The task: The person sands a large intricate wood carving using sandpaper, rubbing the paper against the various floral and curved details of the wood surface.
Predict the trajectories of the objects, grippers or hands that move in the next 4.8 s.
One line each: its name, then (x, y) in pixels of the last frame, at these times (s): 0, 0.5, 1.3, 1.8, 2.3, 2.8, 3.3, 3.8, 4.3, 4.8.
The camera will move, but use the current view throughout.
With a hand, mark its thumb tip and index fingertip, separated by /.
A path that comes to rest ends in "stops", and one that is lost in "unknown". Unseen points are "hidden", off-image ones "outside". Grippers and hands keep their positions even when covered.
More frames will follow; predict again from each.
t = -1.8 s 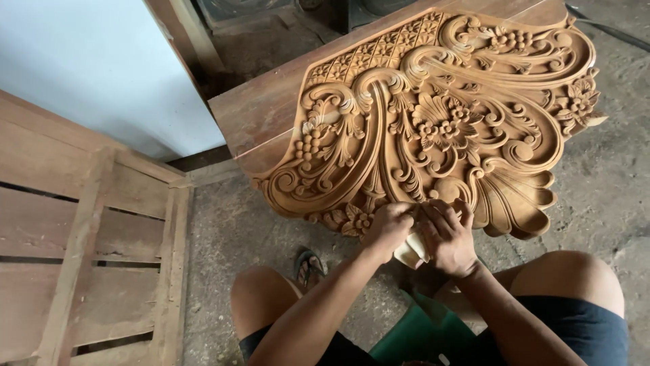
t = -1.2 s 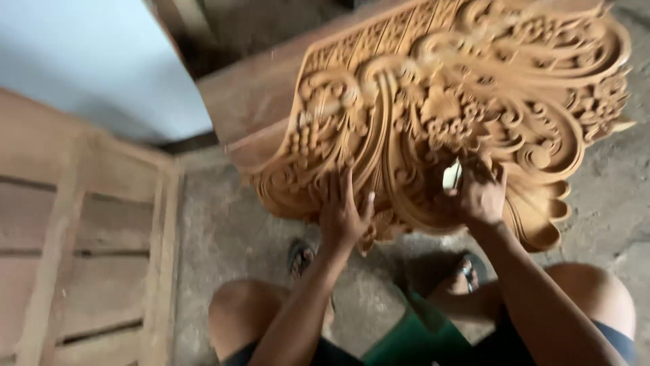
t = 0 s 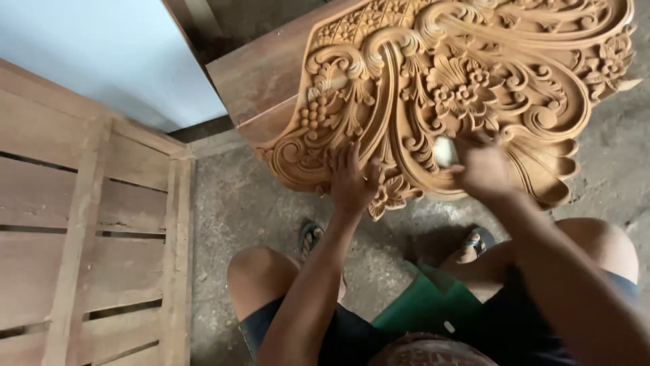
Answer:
folded piece of sandpaper: (445, 153) (407, 186) (425, 195) (428, 174) (427, 154) (412, 167) (431, 228) (399, 225) (413, 227) (432, 220)
left hand: (375, 161)/(356, 142) (375, 163)/(355, 141) (374, 158)/(359, 141) (360, 161)/(348, 141) (351, 158)/(336, 140) (352, 158)/(336, 139) (378, 168)/(359, 142) (381, 212)/(382, 211) (396, 228)/(401, 208) (436, 238)/(429, 195)
right hand: (449, 169)/(455, 146) (410, 195)/(415, 170) (428, 196)/(426, 167) (439, 186)/(440, 174) (438, 170)/(434, 158) (429, 187)/(424, 170) (429, 226)/(422, 198) (428, 242)/(401, 205) (421, 223)/(422, 219) (442, 208)/(432, 205)

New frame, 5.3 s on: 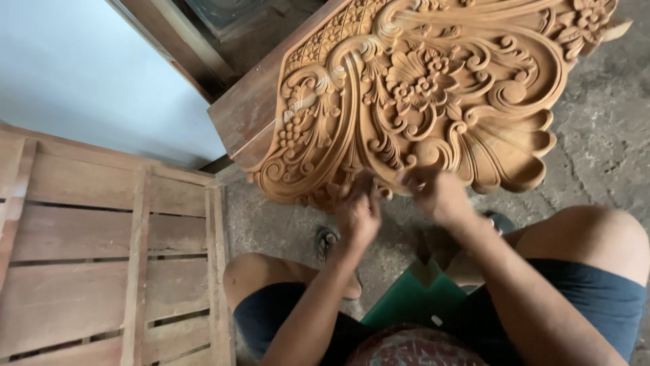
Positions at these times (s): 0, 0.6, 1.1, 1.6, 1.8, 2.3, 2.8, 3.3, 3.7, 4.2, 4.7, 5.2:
folded piece of sandpaper: (368, 185) (340, 146) (339, 144) (338, 141) (336, 159) (339, 144) (339, 137) stops
left hand: (375, 186)/(371, 170) (350, 149)/(344, 142) (348, 148)/(344, 144) (346, 149)/(344, 144) (344, 167)/(342, 157) (347, 150)/(345, 142) (347, 140)/(345, 134) (349, 139)/(346, 130) (349, 143)/(344, 132) (347, 140)/(341, 128) (347, 142)/(342, 132) (350, 145)/(348, 134)
right hand: (406, 176)/(408, 174) (422, 140)/(436, 117) (422, 138)/(434, 118) (422, 139)/(436, 117) (421, 140)/(434, 118) (421, 141)/(436, 118) (423, 142)/(436, 116) (424, 139)/(439, 117) (430, 143)/(440, 119) (424, 137)/(438, 115) stops

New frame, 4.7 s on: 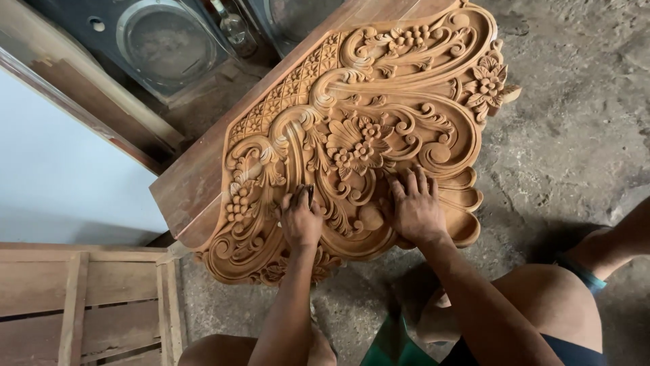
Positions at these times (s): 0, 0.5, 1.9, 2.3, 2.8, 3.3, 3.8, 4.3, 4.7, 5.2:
folded piece of sandpaper: (308, 193) (306, 193) (336, 210) (335, 211) (324, 184) (349, 212) (366, 231) (375, 217) (375, 216) (378, 222)
left hand: (312, 202)/(306, 192) (316, 205)/(313, 193) (338, 222)/(333, 210) (338, 220)/(333, 210) (330, 189)/(332, 210) (354, 213)/(344, 196) (366, 243)/(364, 226) (375, 226)/(371, 214) (375, 227)/(373, 213) (376, 235)/(375, 220)

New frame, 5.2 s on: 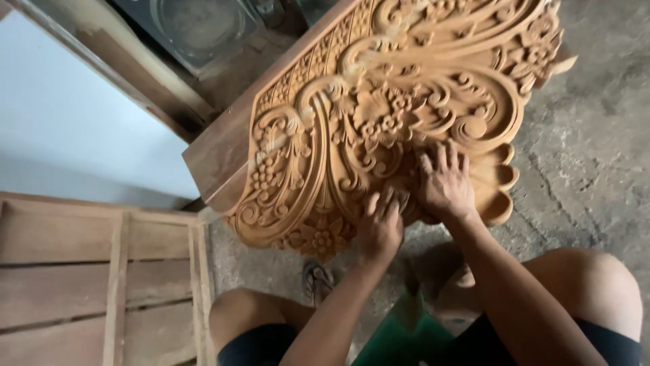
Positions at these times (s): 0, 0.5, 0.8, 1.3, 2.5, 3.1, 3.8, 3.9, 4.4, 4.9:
left hand: (396, 210)/(397, 195) (395, 198)/(394, 189) (392, 208)/(391, 199) (396, 194)/(396, 191) (394, 212)/(393, 196) stops
right hand: (417, 179)/(425, 153) (418, 178)/(418, 152) (412, 177)/(420, 154) (417, 184)/(418, 154) stops

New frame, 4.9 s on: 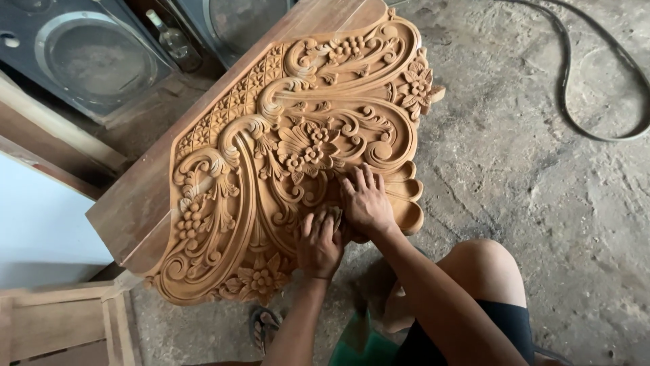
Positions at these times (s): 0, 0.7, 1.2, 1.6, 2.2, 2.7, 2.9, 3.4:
right hand: (350, 199)/(345, 175) (346, 196)/(345, 173) (345, 199)/(343, 174) (347, 201)/(345, 176) (351, 201)/(343, 174) (346, 197)/(344, 175) (345, 197)/(341, 172) (338, 191)/(340, 173)

